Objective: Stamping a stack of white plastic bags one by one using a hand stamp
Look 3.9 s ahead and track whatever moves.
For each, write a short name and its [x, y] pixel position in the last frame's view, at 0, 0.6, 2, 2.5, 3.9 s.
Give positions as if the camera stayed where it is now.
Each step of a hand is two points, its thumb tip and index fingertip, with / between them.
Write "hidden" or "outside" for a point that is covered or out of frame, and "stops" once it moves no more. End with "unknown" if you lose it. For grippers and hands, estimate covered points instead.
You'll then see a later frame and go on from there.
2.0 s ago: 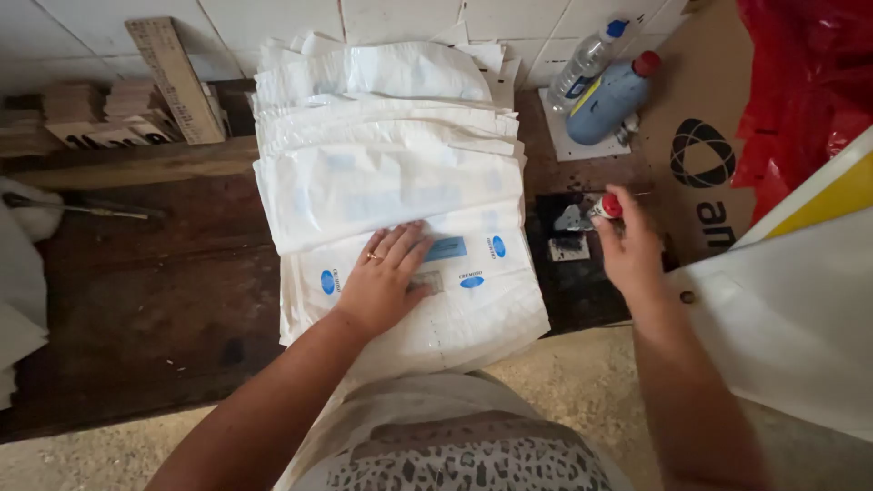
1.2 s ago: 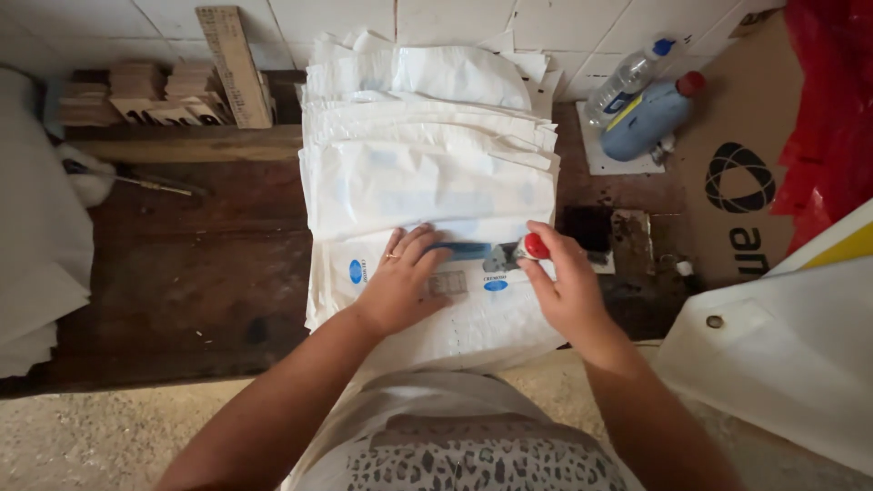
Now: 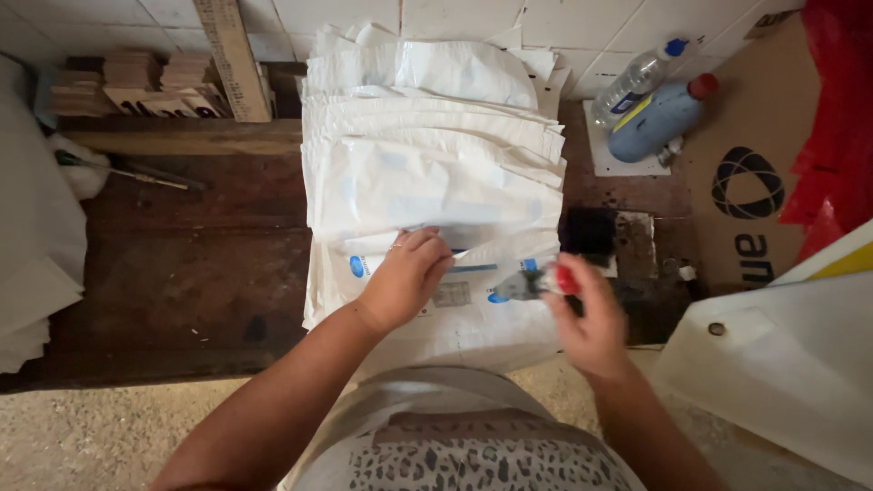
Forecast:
metal hand stamp with red knob: [535, 284] [573, 252] [515, 267] [542, 306] [548, 261]
left hand: [451, 264]/[449, 260] [450, 304]/[449, 293] [437, 352]/[471, 323] [453, 282]/[455, 281] [448, 364]/[466, 328]
right hand: [543, 295]/[561, 257] [595, 261]/[614, 226] [517, 273]/[527, 238] [552, 321]/[564, 281] [562, 265]/[575, 230]

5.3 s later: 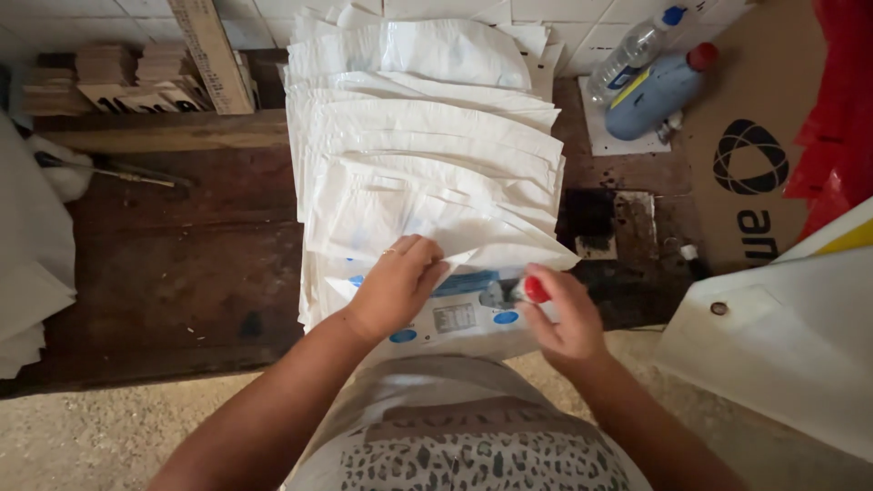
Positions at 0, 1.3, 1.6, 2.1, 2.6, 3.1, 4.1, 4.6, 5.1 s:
metal hand stamp with red knob: [516, 292] [516, 277] [537, 263] [589, 265] [627, 291] [637, 303] [503, 242] [520, 190] [651, 172]
left hand: [443, 269]/[440, 263] [468, 359]/[483, 347] [432, 349]/[443, 327] [407, 347]/[446, 324] [405, 327]/[429, 311] [421, 301]/[412, 309] [370, 136]/[366, 141] [468, 263]/[475, 254] [453, 245]/[453, 191]
right hand: [516, 305]/[524, 272] [520, 284]/[527, 250] [562, 252]/[564, 226] [627, 257]/[627, 232] [669, 291]/[666, 258] [679, 311]/[675, 271] [508, 243]/[515, 210] [545, 170]/[527, 155] [667, 172]/[691, 136]

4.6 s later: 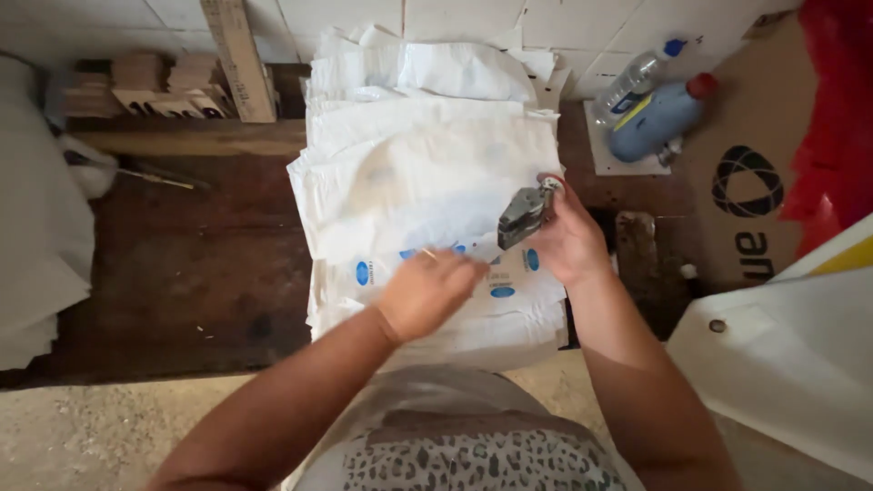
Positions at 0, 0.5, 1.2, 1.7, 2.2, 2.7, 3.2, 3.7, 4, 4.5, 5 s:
metal hand stamp with red knob: [531, 210] [655, 199] [623, 230] [475, 227] [504, 198] [594, 265] [585, 288] [512, 267] [504, 246] [553, 276] [524, 247]
left hand: [479, 277]/[485, 268] [464, 259]/[465, 208] [436, 210]/[442, 207] [428, 268]/[431, 217] [423, 291]/[425, 270] [439, 302]/[455, 248] [448, 277]/[450, 274] [449, 237]/[446, 236] [454, 310]/[462, 301] [449, 255]/[450, 250] [443, 325]/[455, 295]
right hand: [555, 192]/[538, 178] [670, 199]/[693, 167] [626, 234]/[644, 204] [483, 234]/[480, 199] [524, 201]/[537, 165] [624, 272]/[641, 241] [606, 299]/[624, 260] [515, 276]/[525, 245] [507, 248]/[512, 213] [573, 288]/[592, 247] [535, 247]/[547, 214]

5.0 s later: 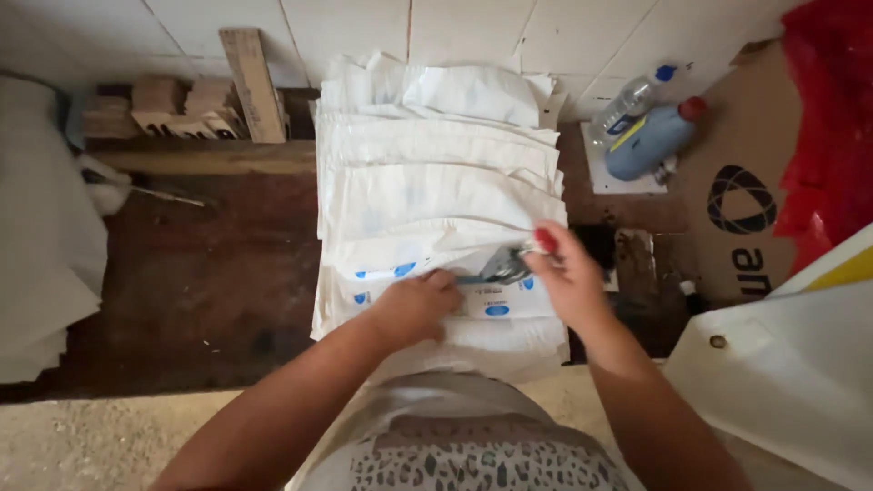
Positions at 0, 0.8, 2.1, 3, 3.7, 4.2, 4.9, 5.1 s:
metal hand stamp with red knob: [518, 258] [501, 269] [509, 296] [585, 303] [499, 302] [644, 242] [613, 241] [628, 251]
left hand: [441, 336]/[452, 306] [459, 342]/[471, 322] [453, 324]/[466, 287] [441, 341]/[441, 322] [480, 348]/[485, 338] [442, 344]/[442, 336] [455, 334]/[465, 269] [443, 342]/[455, 279]
right hand: [530, 257]/[541, 225] [503, 273]/[512, 238] [510, 309]/[519, 278] [613, 315]/[632, 281] [496, 307]/[501, 275] [656, 248]/[680, 218] [615, 245]/[631, 218] [647, 256]/[677, 226]

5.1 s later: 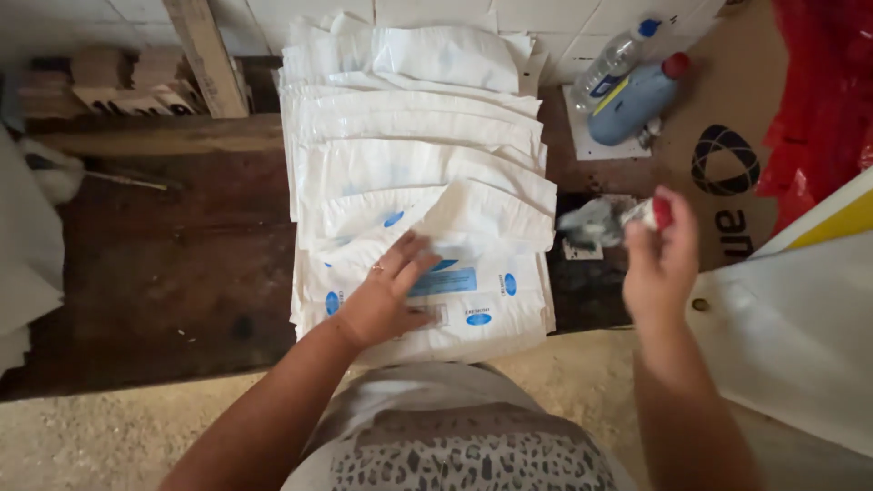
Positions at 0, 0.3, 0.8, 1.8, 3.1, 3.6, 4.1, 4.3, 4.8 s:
metal hand stamp with red knob: [614, 220] [476, 294] [557, 276] [556, 256] [583, 200] [620, 211] [614, 202] [528, 240] [510, 220]
left hand: [429, 319]/[440, 255] [406, 351]/[427, 298] [430, 294]/[430, 285] [429, 300]/[431, 295] [419, 307]/[428, 275] [422, 290]/[429, 279] [426, 250]/[424, 247] [423, 234]/[419, 228] [417, 298]/[428, 270]
right hand: [634, 224]/[663, 191] [478, 309]/[484, 278] [575, 286]/[599, 246] [574, 259]/[591, 221] [597, 205]/[620, 169] [627, 219]/[648, 188] [632, 207]/[658, 178] [534, 247]/[557, 209] [523, 223]/[544, 185]

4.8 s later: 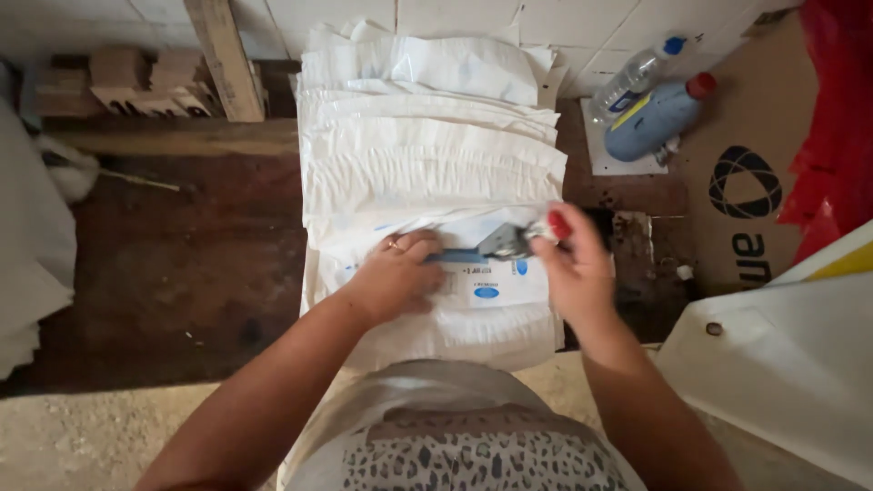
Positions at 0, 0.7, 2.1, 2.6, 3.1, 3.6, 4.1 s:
metal hand stamp with red knob: [524, 237] [493, 261] [500, 301] [523, 255] [633, 228] [615, 233] [500, 303]
left hand: [425, 309]/[438, 282] [424, 325]/[453, 301] [437, 270]/[438, 267] [450, 347]/[467, 333] [434, 310]/[431, 306] [449, 299]/[444, 234] [409, 344]/[428, 300]
right hand: [538, 241]/[560, 203] [490, 265]/[499, 230] [500, 315]/[509, 286] [537, 255]/[548, 220] [640, 232]/[662, 200] [617, 241]/[637, 213] [497, 317]/[506, 287]

